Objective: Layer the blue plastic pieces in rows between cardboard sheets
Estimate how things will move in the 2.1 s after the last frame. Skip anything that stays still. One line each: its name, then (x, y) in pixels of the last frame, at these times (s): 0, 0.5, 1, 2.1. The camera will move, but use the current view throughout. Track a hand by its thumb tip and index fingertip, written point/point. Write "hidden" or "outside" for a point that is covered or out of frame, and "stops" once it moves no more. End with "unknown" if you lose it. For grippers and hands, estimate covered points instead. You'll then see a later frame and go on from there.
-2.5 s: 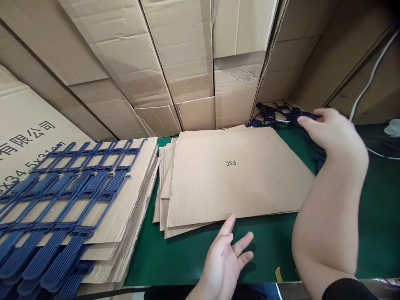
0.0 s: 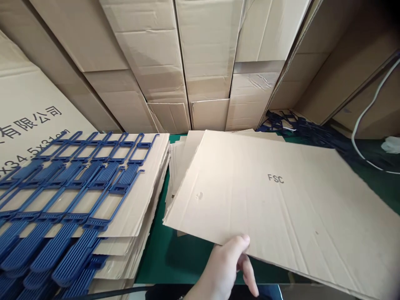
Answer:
cardboard sheet marked FSC: (278, 193) (260, 176) (243, 165) (267, 114)
left hand: (243, 236)/(252, 264) (231, 217)/(233, 204) (272, 297)/(281, 285) (245, 247)/(246, 223)

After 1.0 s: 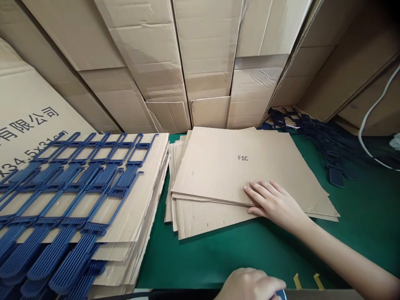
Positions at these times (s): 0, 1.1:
cardboard sheet marked FSC: (245, 165) (271, 112)
left hand: outside/(286, 290) (248, 250)/(249, 225)
right hand: (249, 206)/(246, 187) (296, 97)/(274, 109)

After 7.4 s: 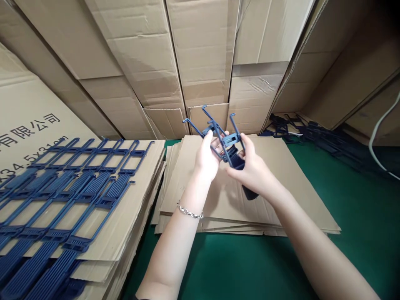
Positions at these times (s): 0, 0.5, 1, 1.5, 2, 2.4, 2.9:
blue plastic pronged piece: (211, 142) (204, 157) (192, 168) (195, 168) (190, 161) (189, 167) (187, 160)
blue plastic pronged piece: (236, 158) (241, 162) (236, 175) (234, 178) (229, 173) (228, 175) (217, 167)
left hand: (213, 130)/(223, 131) (207, 139)/(207, 136) (190, 159)/(190, 152) (198, 178)/(199, 164) (198, 169)/(191, 162) (195, 179)/(194, 166) (194, 168)/(191, 158)
right hand: (230, 167)/(242, 134) (229, 170)/(242, 139) (230, 182)/(236, 152) (238, 190)/(231, 162) (237, 202)/(220, 175) (241, 199)/(221, 177) (226, 188)/(218, 177)

